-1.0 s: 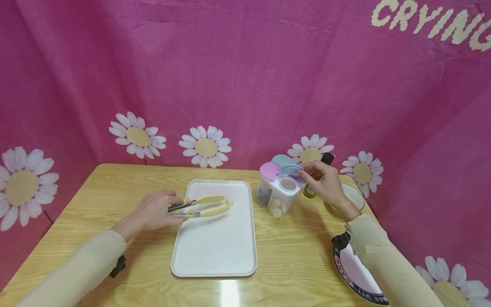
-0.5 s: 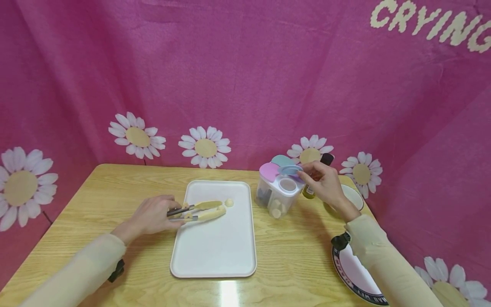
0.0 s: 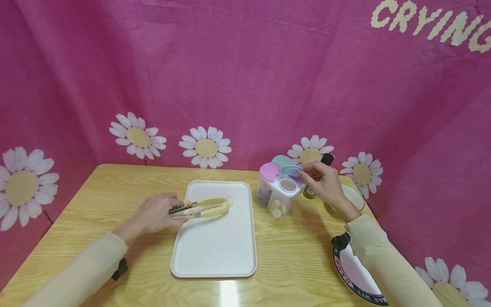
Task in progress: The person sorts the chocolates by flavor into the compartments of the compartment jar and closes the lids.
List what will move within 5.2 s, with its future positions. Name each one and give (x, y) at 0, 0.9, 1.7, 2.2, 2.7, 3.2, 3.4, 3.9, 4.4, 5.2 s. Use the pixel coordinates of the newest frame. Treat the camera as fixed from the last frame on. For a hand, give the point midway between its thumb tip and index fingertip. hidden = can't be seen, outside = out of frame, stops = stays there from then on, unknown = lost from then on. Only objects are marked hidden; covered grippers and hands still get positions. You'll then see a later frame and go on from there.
metal tongs with yellow tips: (192, 210) (232, 189) (253, 184) (244, 186) (216, 191) (203, 199) (202, 203) (201, 206) (202, 204) (231, 190)
round white chocolate: (225, 206) (270, 184) (288, 181) hidden hidden hidden hidden hidden hidden hidden
round white chocolate: (230, 203) (230, 203) (230, 203) (230, 203) (230, 203) (230, 203) (230, 203) (230, 203) (231, 200) (266, 184)
left hand: (191, 212) (229, 191) (249, 187) (240, 188) (214, 193) (202, 201) (202, 204) (200, 207) (202, 206) (228, 192)

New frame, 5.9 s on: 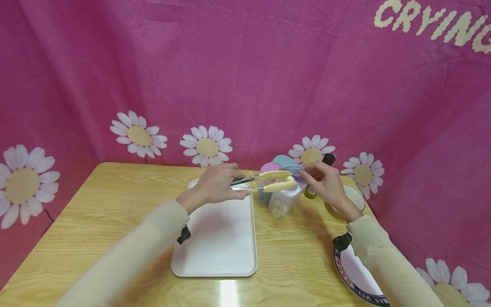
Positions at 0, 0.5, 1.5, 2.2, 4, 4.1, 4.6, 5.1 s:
metal tongs with yellow tips: (255, 183) (249, 184) (175, 185) (143, 198) (139, 203) stops
left hand: (250, 186) (245, 186) (179, 186) (148, 199) (204, 173) (217, 172) (266, 174) (285, 170)

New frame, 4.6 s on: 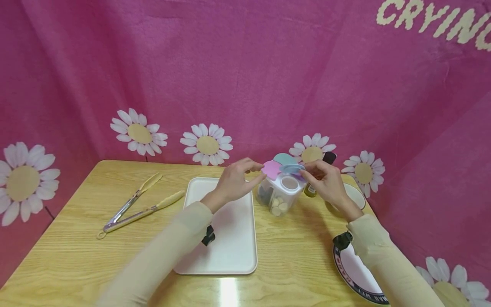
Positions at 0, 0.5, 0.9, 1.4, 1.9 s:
blue flip lid of the compartment jar: (293, 168) (293, 168) (293, 171) (292, 180) (290, 182)
left hand: (267, 172) (285, 168) (287, 172) (288, 182) (287, 187)
right hand: (302, 171) (303, 170) (302, 175) (298, 184) (297, 187)

